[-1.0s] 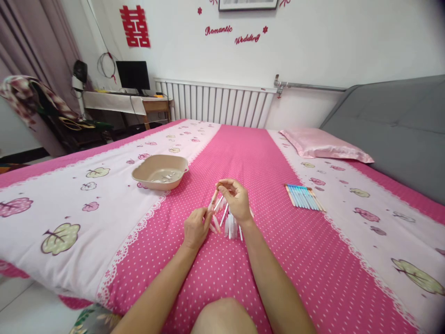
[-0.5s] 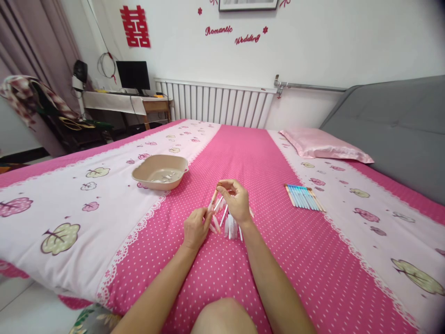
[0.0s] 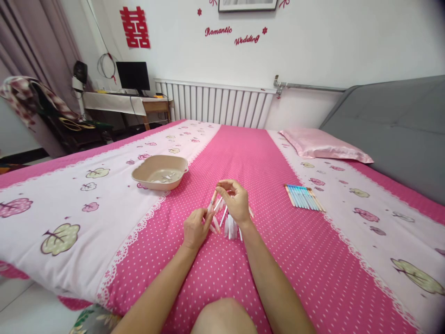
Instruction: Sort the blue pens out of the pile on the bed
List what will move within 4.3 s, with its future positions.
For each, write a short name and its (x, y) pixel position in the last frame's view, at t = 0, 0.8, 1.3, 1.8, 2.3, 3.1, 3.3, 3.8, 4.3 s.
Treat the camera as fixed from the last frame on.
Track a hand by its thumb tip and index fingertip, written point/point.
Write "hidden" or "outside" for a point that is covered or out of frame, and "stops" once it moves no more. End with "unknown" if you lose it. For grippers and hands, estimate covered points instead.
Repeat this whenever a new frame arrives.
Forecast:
peach-handled makeup brush: (212, 201) (211, 201) (201, 195) (195, 194) (194, 191) (288, 181) (290, 184) (286, 190) (286, 190)
left hand: (211, 214)/(208, 217) (210, 213)/(208, 217) (204, 210)/(203, 216) (199, 209)/(199, 214) (198, 205)/(197, 205) (199, 203)/(198, 200) (200, 203)/(198, 201) (200, 203)/(199, 203) (200, 203)/(201, 205)
right hand: (218, 187)/(219, 184) (218, 188)/(215, 184) (211, 199)/(209, 194) (200, 216)/(202, 212) (194, 207)/(192, 208) (285, 194)/(285, 195) (291, 198)/(290, 199) stops

